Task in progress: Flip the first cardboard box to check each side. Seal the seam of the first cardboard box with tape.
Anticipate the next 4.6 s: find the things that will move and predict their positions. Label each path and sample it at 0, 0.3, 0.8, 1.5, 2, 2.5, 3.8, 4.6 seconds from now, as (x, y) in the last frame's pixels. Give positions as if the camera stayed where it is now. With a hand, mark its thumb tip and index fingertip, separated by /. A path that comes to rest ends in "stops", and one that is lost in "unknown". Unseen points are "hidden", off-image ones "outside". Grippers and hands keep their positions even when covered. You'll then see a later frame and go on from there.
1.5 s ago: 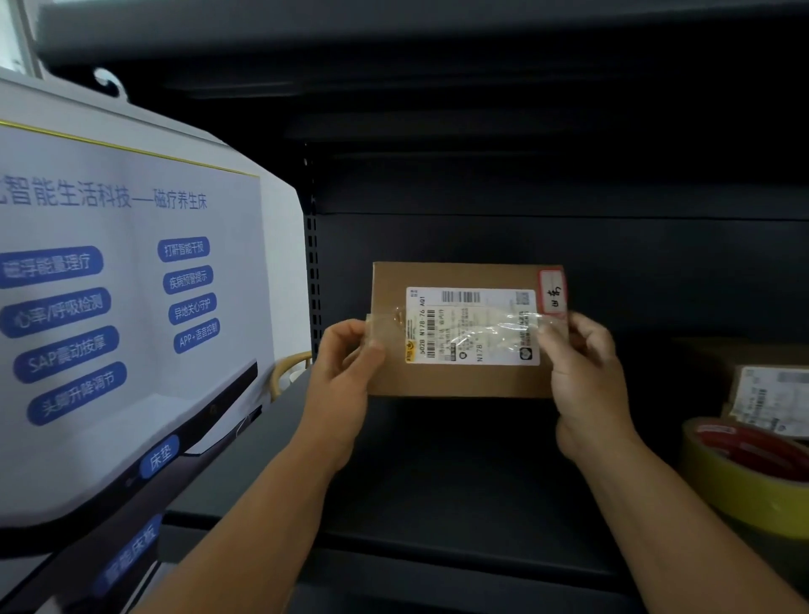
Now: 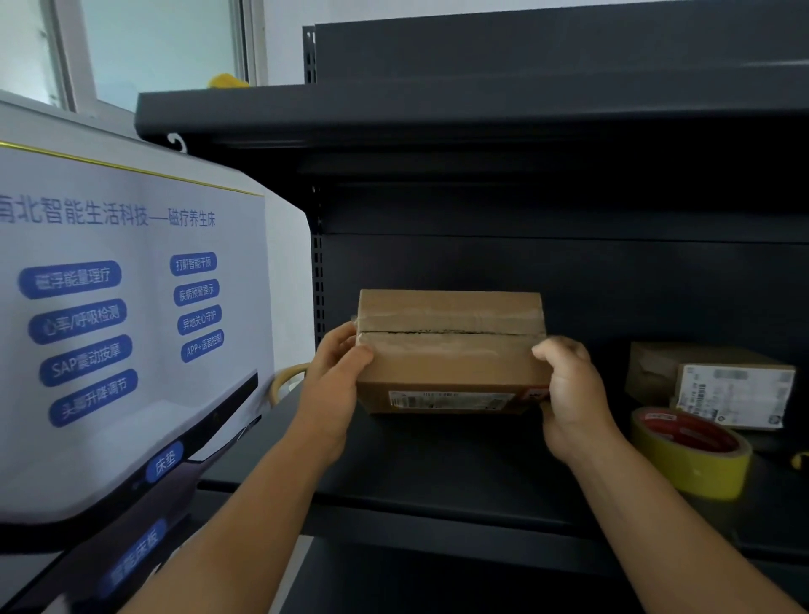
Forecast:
large brown cardboard box: (453, 351) (448, 361) (449, 369) (464, 369) (465, 401) stops
yellowish roll of packing tape: (690, 451) (690, 451) (690, 451) (690, 451) (690, 451) (690, 451) (704, 387) (568, 308)
left hand: (367, 342)/(366, 320) (349, 376)/(362, 336) (364, 364)/(360, 320) (379, 327)/(372, 303) (388, 337)/(392, 333) (428, 314)/(417, 298) (684, 394)/(663, 346) (534, 289)/(541, 308)
right hand: (530, 344)/(538, 339) (536, 380)/(538, 350) (528, 355)/(531, 339) (545, 355)/(548, 319) (536, 348)/(529, 345) (543, 332)/(560, 319) (698, 400)/(691, 352) (559, 337)/(558, 293)

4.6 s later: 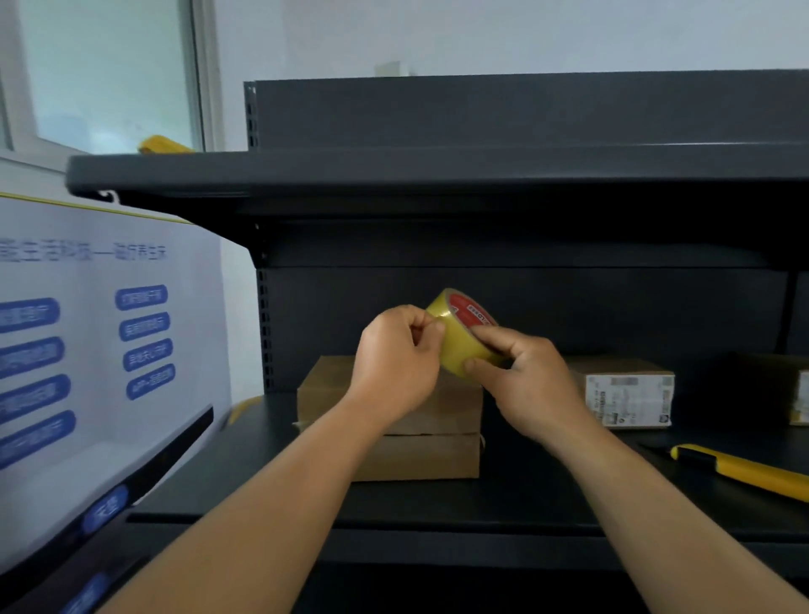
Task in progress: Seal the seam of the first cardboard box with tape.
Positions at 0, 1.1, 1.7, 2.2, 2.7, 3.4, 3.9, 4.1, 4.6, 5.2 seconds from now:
yellowish roll of packing tape: (463, 332) (379, 325) (368, 316) (373, 303) (393, 300) (403, 295) (413, 312) (416, 318) (408, 322) (414, 329)
left hand: (437, 316)/(443, 332) (348, 305)/(346, 323) (329, 305)/(340, 312) (334, 307)/(343, 318) (349, 311)/(347, 313) (319, 322)/(325, 323) (335, 333)/(331, 347) (337, 340)/(335, 353) (335, 342)/(336, 354) (337, 352)/(321, 359)
right hand: (459, 357)/(461, 318) (379, 355)/(370, 322) (371, 347)/(361, 317) (376, 344)/(364, 320) (401, 313)/(397, 308) (410, 296)/(407, 296) (411, 327)/(419, 318) (424, 307)/(417, 308) (422, 331)/(407, 319) (439, 331)/(420, 308)

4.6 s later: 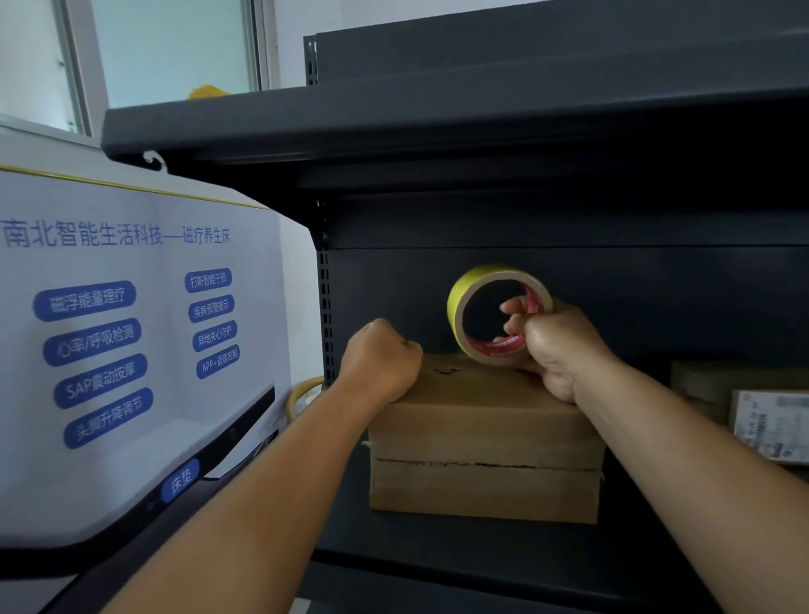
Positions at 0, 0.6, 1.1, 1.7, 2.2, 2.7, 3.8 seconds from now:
yellowish roll of packing tape: (499, 315) (507, 325) (503, 329) (500, 330) (501, 330) (494, 330) (582, 332)
left hand: (408, 337)/(409, 351) (410, 349)/(390, 355) (407, 353)/(402, 363) (478, 366)/(462, 363) (489, 437)/(474, 355) (511, 443)/(473, 368) (515, 449)/(498, 352)
right hand: (512, 326)/(495, 312) (536, 326)/(514, 298) (529, 325)/(508, 295) (527, 325)/(509, 301) (525, 326)/(508, 312) (518, 320)/(513, 318) (593, 301)/(566, 278)

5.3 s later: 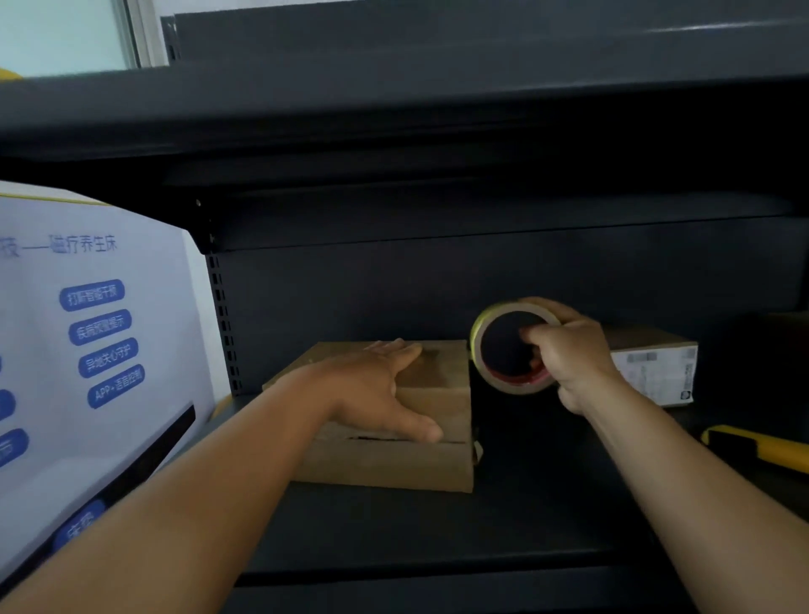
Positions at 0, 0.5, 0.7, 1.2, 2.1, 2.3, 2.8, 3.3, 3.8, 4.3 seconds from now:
large brown cardboard box: (386, 423) (385, 424) (385, 419) (395, 420) (405, 396) (393, 394) (319, 430) (287, 426) (243, 435) (231, 443)
yellowish roll of packing tape: (516, 347) (513, 365) (512, 370) (512, 372) (499, 241) (452, 207) (407, 225) (470, 279) (398, 338) (390, 334)
left hand: (439, 433)/(424, 340) (441, 442)/(454, 346) (464, 420)/(466, 341) (477, 405)/(469, 334) (485, 308)/(453, 245) (436, 301)/(405, 236) (355, 304)/(359, 248) (283, 296)/(312, 232) (169, 342)/(229, 276) (195, 303)/(239, 287)
right hand: (521, 330)/(518, 298) (524, 356)/(524, 319) (522, 363)/(519, 337) (515, 362)/(522, 343) (478, 264)/(469, 271) (447, 225)/(441, 230) (422, 234)/(412, 238) (486, 248)/(481, 227) (402, 310)/(386, 300) (382, 325)/(392, 315)

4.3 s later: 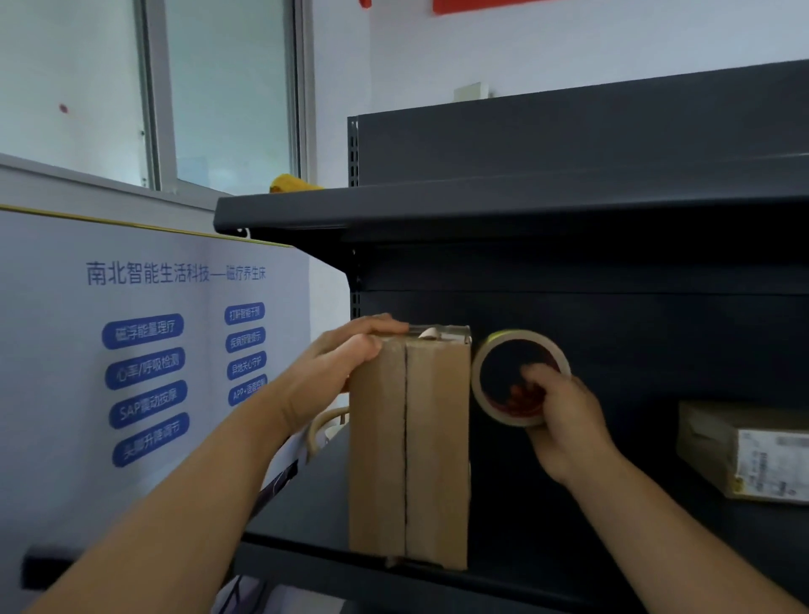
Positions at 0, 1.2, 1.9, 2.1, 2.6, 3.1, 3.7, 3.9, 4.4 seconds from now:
large brown cardboard box: (410, 446) (512, 486) (548, 497) (556, 500) (504, 488) (432, 471) (446, 473) (445, 475) (457, 478)
yellowish roll of packing tape: (520, 377) (460, 364) (589, 373) (601, 376) (542, 366) (470, 361) (590, 421) (592, 438) (586, 442)
left hand: (389, 335)/(416, 327) (495, 393)/(429, 352) (509, 427)/(452, 411) (513, 422)/(477, 387) (478, 414)/(458, 405) (493, 416)/(444, 377) (496, 424)/(466, 389) (497, 424)/(468, 392) (588, 489)/(567, 406)
right hand: (514, 369)/(521, 361) (473, 364)/(476, 359) (595, 352)/(578, 328) (615, 368)/(611, 353) (560, 352)/(554, 363) (484, 340)/(480, 333) (595, 387)/(557, 374) (595, 400)/(564, 386) (582, 415)/(559, 390)

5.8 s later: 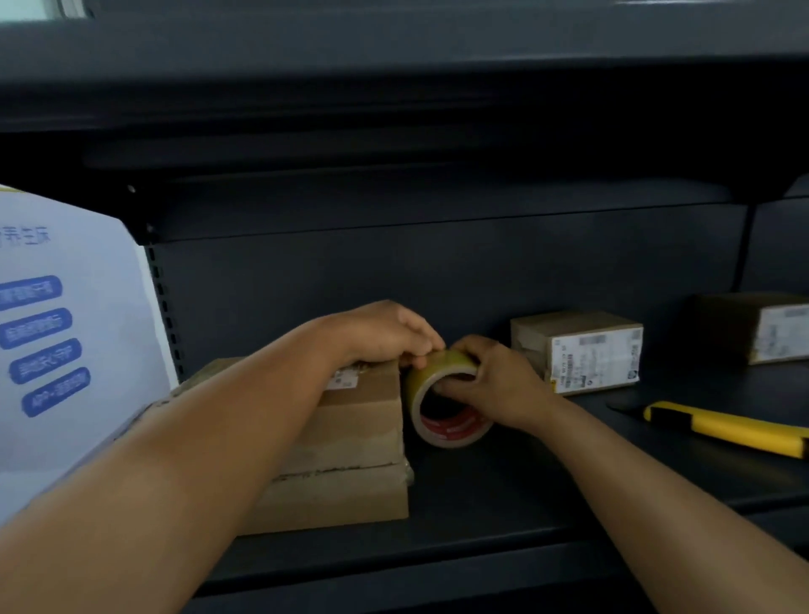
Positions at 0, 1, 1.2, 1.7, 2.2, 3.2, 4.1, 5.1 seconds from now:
yellowish roll of packing tape: (449, 400) (448, 402) (448, 402) (448, 402) (448, 402) (430, 398) (462, 394) (445, 398)
yellow and black utility knife: (733, 429) (616, 382) (599, 419) (511, 436) (574, 421) (605, 445) stops
left hand: (432, 345)/(449, 351) (414, 339)/(439, 344) (417, 340)/(441, 338) (419, 341)/(443, 333) (417, 335)/(438, 323) (421, 342)/(440, 326) (415, 373)/(437, 328) (425, 359)/(375, 335)
right hand: (432, 385)/(443, 362) (631, 400)/(601, 377) (528, 357)/(496, 319) (456, 382)/(416, 351) (509, 328)/(477, 309) (414, 364)/(436, 344) (488, 342)/(486, 346) (464, 348)/(462, 353)

